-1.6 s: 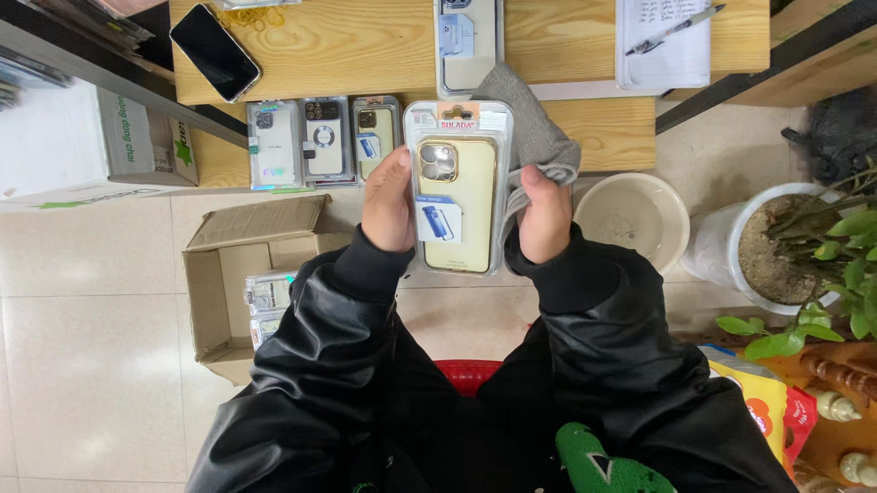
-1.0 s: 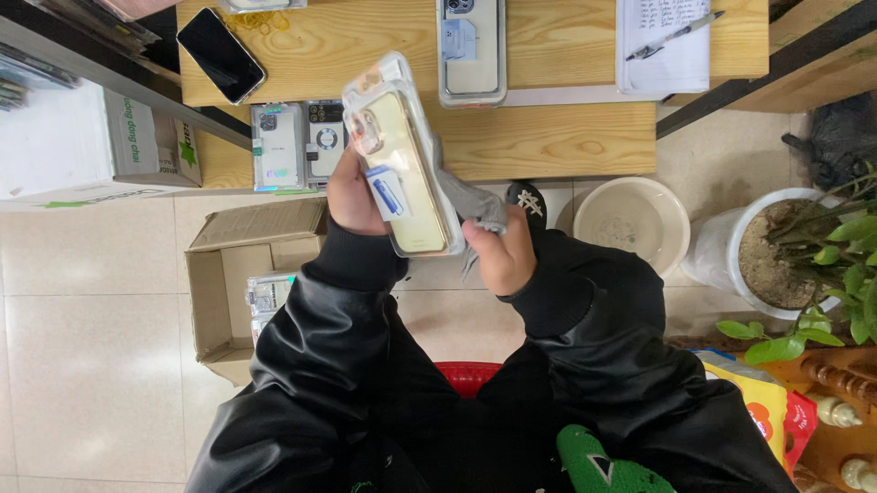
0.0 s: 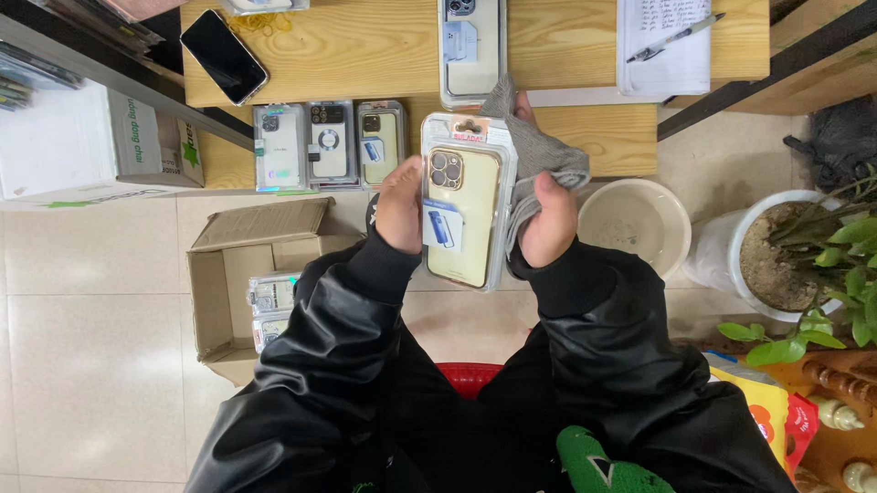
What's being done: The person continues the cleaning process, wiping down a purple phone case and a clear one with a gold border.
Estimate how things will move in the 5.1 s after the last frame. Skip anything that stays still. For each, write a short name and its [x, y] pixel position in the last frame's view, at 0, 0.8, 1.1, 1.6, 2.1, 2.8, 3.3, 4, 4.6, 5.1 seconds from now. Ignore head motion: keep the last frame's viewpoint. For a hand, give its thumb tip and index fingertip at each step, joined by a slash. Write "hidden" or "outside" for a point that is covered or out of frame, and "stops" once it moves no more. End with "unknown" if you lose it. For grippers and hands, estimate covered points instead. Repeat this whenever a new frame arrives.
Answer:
packaged gold-bordered phone case: [465, 201] [363, 136] [356, 131] [337, 155] [359, 171] [325, 164] [323, 135] [406, 139] [472, 149] [489, 141]
gray cleaning cloth: [537, 153] [467, 212] [486, 187] [457, 211] [484, 199] [450, 223] [464, 214] [434, 235] [439, 205] [477, 174]
left hand: [421, 168]/[442, 176] [317, 131]/[345, 106] [280, 165]/[361, 83] [349, 163]/[353, 112] [385, 202]/[373, 135] [394, 169]/[313, 144] [337, 112]/[279, 103] [425, 144]/[397, 120] [445, 186]/[454, 163] [472, 247]/[474, 166]
right hand: [526, 171]/[512, 105] [478, 220]/[476, 182] [504, 198]/[499, 174] [475, 228]/[487, 201] [490, 185]/[479, 162] [474, 205]/[464, 188] [495, 204]/[496, 193] [443, 247]/[417, 216] [447, 241]/[425, 220] [475, 223]/[460, 189]

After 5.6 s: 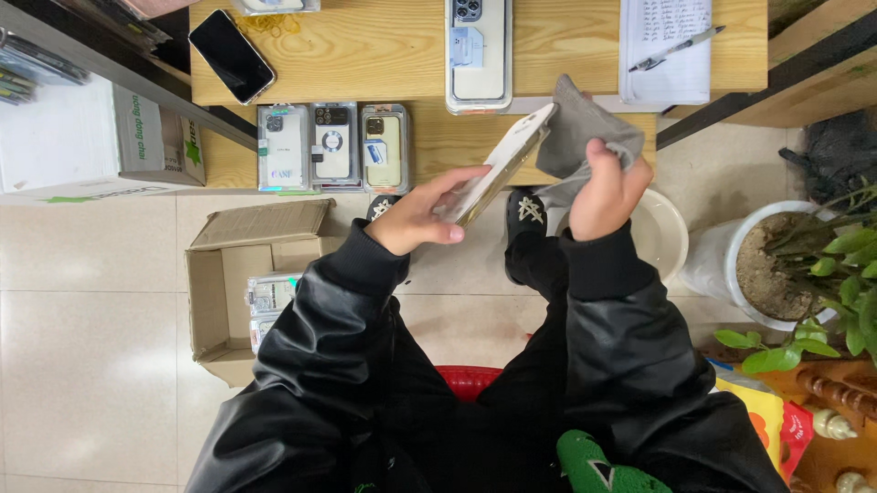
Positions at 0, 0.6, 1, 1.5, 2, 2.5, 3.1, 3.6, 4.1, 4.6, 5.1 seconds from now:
packaged gold-bordered phone case: [503, 164] [486, 138] [495, 186] [490, 198] [481, 211] [471, 191] [466, 173] [374, 144] [410, 129] [384, 135] [382, 139]
gray cleaning cloth: [582, 140] [471, 203] [563, 144] [564, 159] [559, 159] [543, 160] [475, 173] [416, 230] [464, 211] [451, 239] [465, 233]
left hand: [470, 241]/[492, 172] [479, 244]/[477, 156] [466, 267]/[496, 187] [486, 254]/[492, 161] [481, 253]/[506, 169] [454, 244]/[493, 169] [431, 182]/[477, 169] [332, 139]/[390, 108] [423, 146]/[360, 120] [332, 139]/[405, 99] [325, 141]/[407, 103]
right hand: [591, 156]/[595, 122] [477, 239]/[458, 208] [560, 164]/[557, 115] [558, 173]/[548, 131] [555, 178]/[558, 133] [568, 159]/[573, 156] [442, 242]/[437, 177] [426, 287]/[390, 249] [443, 208]/[450, 196] [449, 195]/[441, 180] [447, 188]/[451, 184]

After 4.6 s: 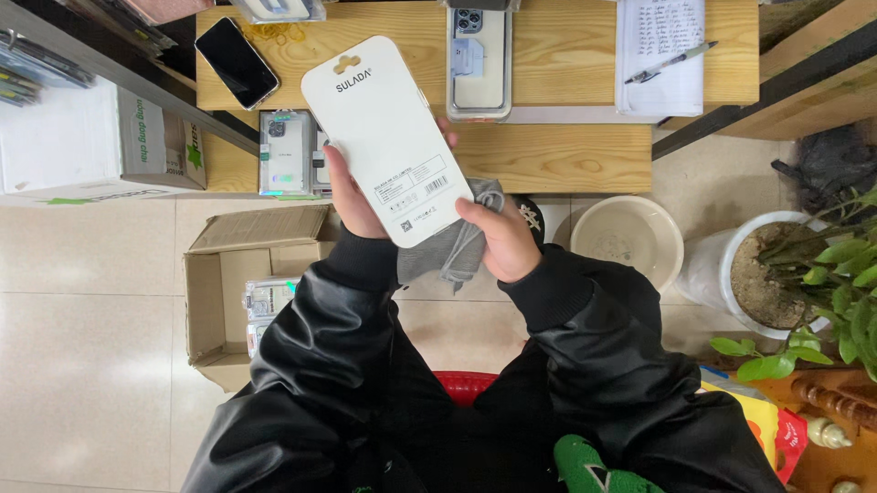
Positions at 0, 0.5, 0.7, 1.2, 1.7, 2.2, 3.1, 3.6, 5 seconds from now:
packaged gold-bordered phone case: [388, 141] [386, 145] [381, 143] [412, 170] [398, 151] [433, 170] [472, 201] [438, 170] [493, 239]
gray cleaning cloth: [452, 244] [465, 238] [487, 203] [500, 199] [507, 163] [443, 198] [532, 160] [450, 205] [522, 171]
left hand: [336, 144]/[409, 106] [330, 146]/[410, 110] [332, 146]/[394, 117] [378, 167]/[447, 151] [364, 150]/[414, 125] [381, 152]/[438, 141] [448, 183]/[487, 163] [393, 167]/[430, 149] [499, 229]/[499, 176]
right hand: [451, 200]/[442, 185] [448, 194]/[452, 190] [503, 189]/[505, 184] [524, 179]/[521, 169] [539, 167]/[530, 156] [418, 281]/[407, 207] [558, 169]/[546, 124] [416, 264]/[406, 215] [526, 196]/[528, 135]

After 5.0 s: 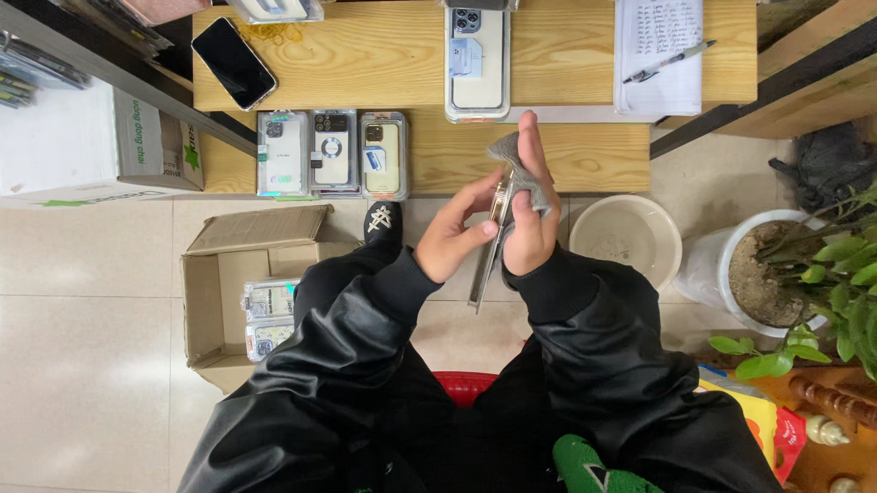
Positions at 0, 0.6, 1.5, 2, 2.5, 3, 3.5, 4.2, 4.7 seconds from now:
packaged gold-bordered phone case: [492, 240] [456, 200] [367, 157] [376, 161] [453, 202] [484, 240] [384, 164] [455, 217] [466, 230]
gray cleaning cloth: [521, 171] [472, 186] [433, 210] [437, 213] [473, 183] [514, 163] [435, 204] [479, 158] [489, 164]
left hand: [498, 229]/[497, 176] [424, 173]/[459, 168] [317, 142]/[359, 114] [333, 151]/[358, 123] [423, 182]/[433, 148] [477, 215]/[505, 196] [316, 157]/[370, 114] [449, 190]/[464, 192] [468, 200]/[481, 172]
right hand: [524, 196]/[527, 135] [446, 236]/[432, 190] [427, 271]/[394, 235] [440, 256]/[415, 218] [441, 237]/[440, 179] [519, 171]/[521, 118] [421, 251]/[412, 213] [459, 194]/[465, 147] [481, 184]/[488, 140]

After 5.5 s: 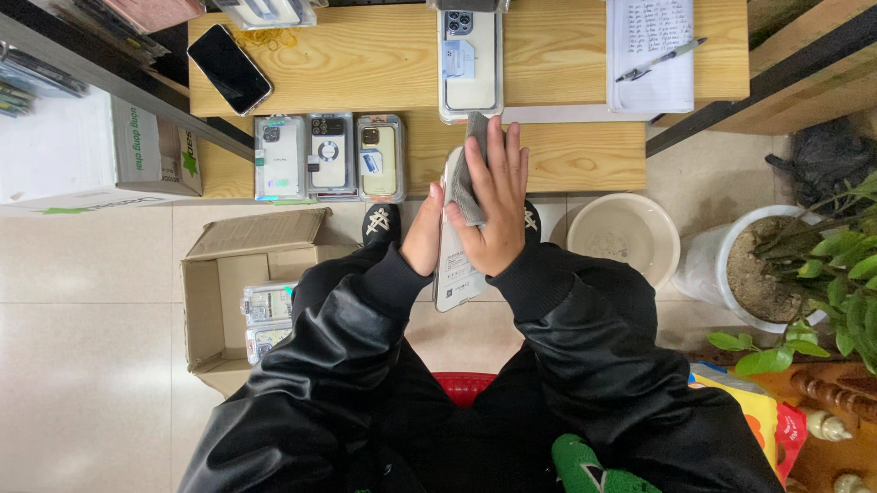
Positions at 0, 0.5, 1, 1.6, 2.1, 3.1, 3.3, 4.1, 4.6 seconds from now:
packaged gold-bordered phone case: [459, 230] [459, 225] [437, 199] [387, 181] [364, 168] [410, 176] [458, 217] [478, 236] [447, 194]
gray cleaning cloth: [471, 171] [471, 177] [445, 199] [416, 233] [421, 223] [443, 224] [465, 208] [503, 173] [465, 213]
left hand: [435, 178]/[472, 177] [421, 178]/[449, 170] [389, 157]/[419, 154] [313, 137]/[353, 115] [306, 136]/[350, 121] [389, 183]/[399, 152] [412, 200]/[423, 164] [446, 220]/[485, 186] [438, 188]/[432, 137]
right hand: [447, 205]/[469, 146] [432, 234]/[433, 172] [410, 260]/[396, 207] [402, 306]/[370, 268] [427, 280]/[400, 262] [399, 287]/[386, 224] [423, 264]/[413, 198] [513, 171]/[512, 125] [466, 231]/[449, 180]

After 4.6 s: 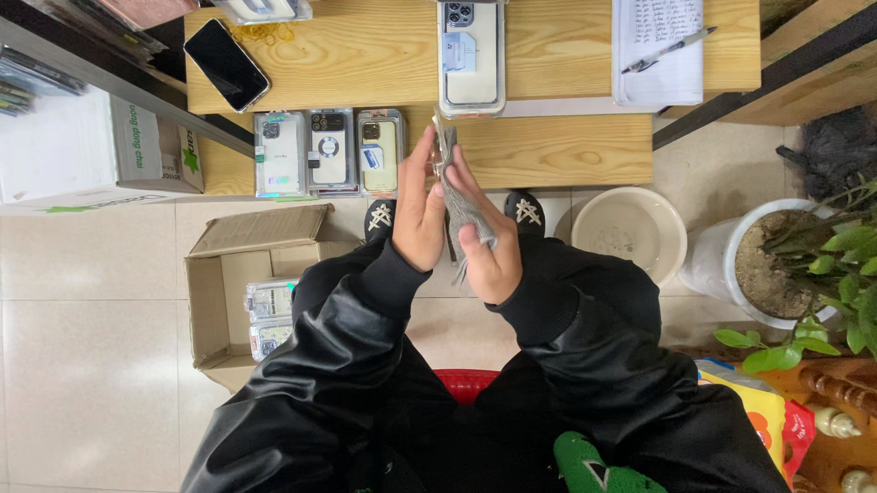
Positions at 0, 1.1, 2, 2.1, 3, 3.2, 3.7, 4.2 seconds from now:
packaged gold-bordered phone case: [447, 192] [420, 192] [448, 215] [435, 200] [330, 151] [350, 148] [411, 112] [474, 70]
gray cleaning cloth: [465, 212] [457, 203] [481, 148] [464, 157] [448, 231] [464, 222] [475, 229] [496, 162]
left hand: [437, 186]/[431, 134] [378, 202]/[397, 142] [410, 180]/[449, 142] [378, 166]/[416, 142] [268, 126]/[293, 106] [294, 136]/[296, 120] [364, 147]/[341, 109] [476, 202]/[468, 184]
right hand: [466, 231]/[449, 178] [452, 204]/[460, 158] [474, 189]/[466, 142] [462, 196]/[452, 153] [461, 207]/[466, 244] [471, 182]/[458, 196] [458, 193]/[466, 188] [495, 113]/[497, 125]

